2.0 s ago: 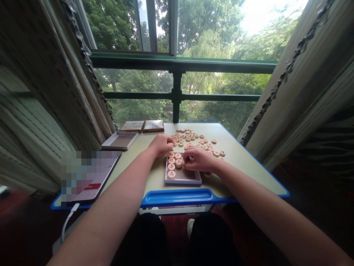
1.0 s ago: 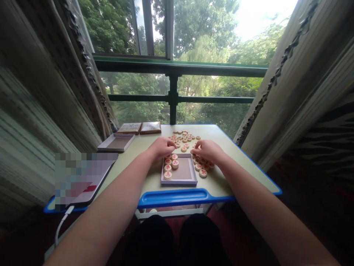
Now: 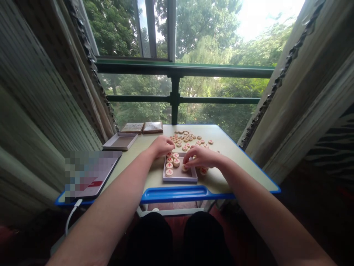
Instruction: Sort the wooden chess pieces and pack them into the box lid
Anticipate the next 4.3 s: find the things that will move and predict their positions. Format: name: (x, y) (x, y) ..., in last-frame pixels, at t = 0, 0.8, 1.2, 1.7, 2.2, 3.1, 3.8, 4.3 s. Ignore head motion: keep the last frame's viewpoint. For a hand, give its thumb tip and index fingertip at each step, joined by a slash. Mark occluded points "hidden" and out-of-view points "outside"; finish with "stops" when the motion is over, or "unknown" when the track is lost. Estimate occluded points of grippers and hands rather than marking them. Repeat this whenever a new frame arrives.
round wooden chess piece with red character: (185, 168) (187, 161) (186, 160) (186, 160) (186, 157) (182, 164) stops
left hand: (173, 147)/(175, 149) (172, 147)/(173, 149) (170, 140)/(169, 142) (170, 145)/(168, 152) (176, 139)/(171, 147) (163, 145)/(173, 142) (170, 145)/(176, 143) (170, 144)/(172, 145)
right hand: (187, 166)/(185, 165) (187, 163)/(187, 162) (186, 160)/(185, 159) (186, 163)/(186, 161) (187, 159)/(187, 159) (187, 166)/(186, 165) (184, 165)/(184, 166) (188, 148)/(186, 151)

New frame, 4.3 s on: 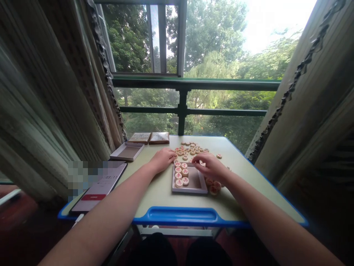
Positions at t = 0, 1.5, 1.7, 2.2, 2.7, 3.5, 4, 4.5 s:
round wooden chess piece with red character: hidden (186, 156) (187, 155) (188, 157) (188, 176) (185, 177) stops
left hand: (176, 157)/(178, 157) (187, 160)/(188, 150) (188, 160)/(187, 152) (186, 161)/(190, 155) (177, 160)/(183, 157) (174, 160)/(178, 160) stops
right hand: (195, 163)/(192, 165) (188, 158)/(187, 159) (190, 156)/(188, 157) (190, 161)/(189, 157) (191, 179)/(190, 174) (189, 185)/(188, 177) (187, 181)/(190, 173) (186, 185)/(188, 176)

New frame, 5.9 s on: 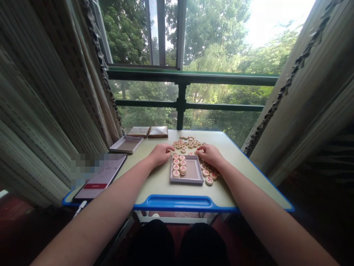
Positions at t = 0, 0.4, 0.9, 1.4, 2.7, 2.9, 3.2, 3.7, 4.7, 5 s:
round wooden chess piece with red character: (197, 153) (198, 151) (189, 151) (184, 153) (189, 174) (189, 175) (188, 177) (185, 176) (196, 152) (204, 150)
left hand: (170, 152)/(175, 151) (168, 151)/(173, 150) (181, 154)/(181, 148) (184, 157)/(185, 151) (179, 156)/(184, 154) (179, 157)/(184, 154) (178, 155)/(183, 153) (173, 152)/(181, 152) (170, 151)/(176, 151) (169, 151)/(175, 151)
right hand: (196, 151)/(197, 150) (196, 149)/(197, 148) (189, 152)/(190, 149) (186, 155)/(186, 153) (195, 175)/(191, 172) (194, 174)/(191, 174) (191, 175)/(190, 175) (190, 174)/(188, 174) (195, 154)/(199, 155) (204, 149)/(206, 151)

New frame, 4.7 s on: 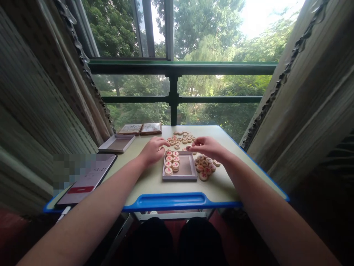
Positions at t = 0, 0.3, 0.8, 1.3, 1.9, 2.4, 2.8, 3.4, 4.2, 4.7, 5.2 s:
round wooden chess piece with red character: (189, 148) (199, 145) hidden hidden hidden hidden hidden hidden hidden hidden hidden
round wooden chess piece with red character: hidden hidden hidden (201, 145) (184, 171) (182, 174) (181, 174) (177, 172) stops
left hand: (162, 148)/(170, 148) (162, 148)/(169, 148) (162, 148)/(170, 149) (162, 149)/(169, 149) (166, 150)/(172, 151) (168, 152)/(172, 153) (168, 152)/(172, 154) (169, 151)/(173, 153) (168, 151)/(173, 152) (167, 150)/(173, 152) (165, 148)/(171, 150)
right hand: (188, 149)/(192, 150) (198, 144)/(201, 146) (199, 143)/(199, 142) (199, 144)/(202, 144) (187, 174)/(182, 170) (186, 170)/(183, 171) (185, 174)/(183, 171) (182, 174)/(181, 170) (182, 175)/(181, 170) (183, 166)/(180, 166) (192, 147)/(186, 149)

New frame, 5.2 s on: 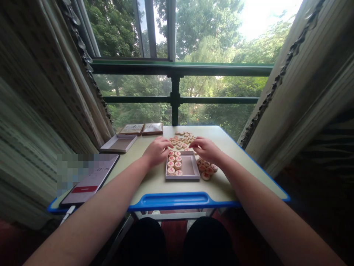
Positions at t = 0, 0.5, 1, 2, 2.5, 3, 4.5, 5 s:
round wooden chess piece with red character: (206, 175) (206, 175) (206, 175) (206, 175) (209, 177) (188, 167) (178, 170) (178, 170)
left hand: (168, 147)/(174, 149) (164, 147)/(170, 145) (163, 151)/(171, 146) (159, 158)/(163, 140) (158, 156)/(166, 140) (160, 148)/(166, 137) (162, 148)/(170, 140) (163, 148)/(170, 140)
right hand: (195, 146)/(189, 149) (207, 144)/(200, 141) (209, 148)/(208, 149) (207, 158)/(205, 154) (212, 183)/(205, 174) (190, 171)/(187, 167) (184, 172)/(176, 169) (184, 169)/(182, 169)

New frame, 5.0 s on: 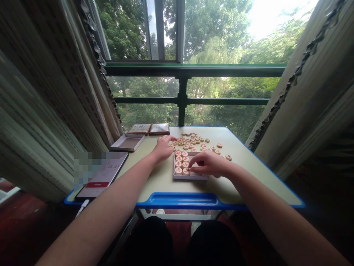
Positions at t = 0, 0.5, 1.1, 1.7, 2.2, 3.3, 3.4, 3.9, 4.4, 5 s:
round wooden chess piece with red character: hidden hidden hidden hidden hidden (194, 153) (195, 155) (204, 150) (198, 150) (192, 149)
left hand: (170, 148)/(177, 141) (170, 148)/(177, 142) (170, 148)/(177, 142) (170, 149)/(177, 143) (172, 148)/(176, 150) (171, 147)/(174, 145) stops
right hand: (192, 170)/(189, 170) (192, 171)/(189, 170) (196, 171)/(193, 173) (196, 168)/(193, 172) (198, 151)/(196, 150) (197, 153)/(192, 153) (197, 154)/(192, 154) (206, 148)/(202, 148) (202, 149)/(195, 150) (192, 148)/(192, 149)

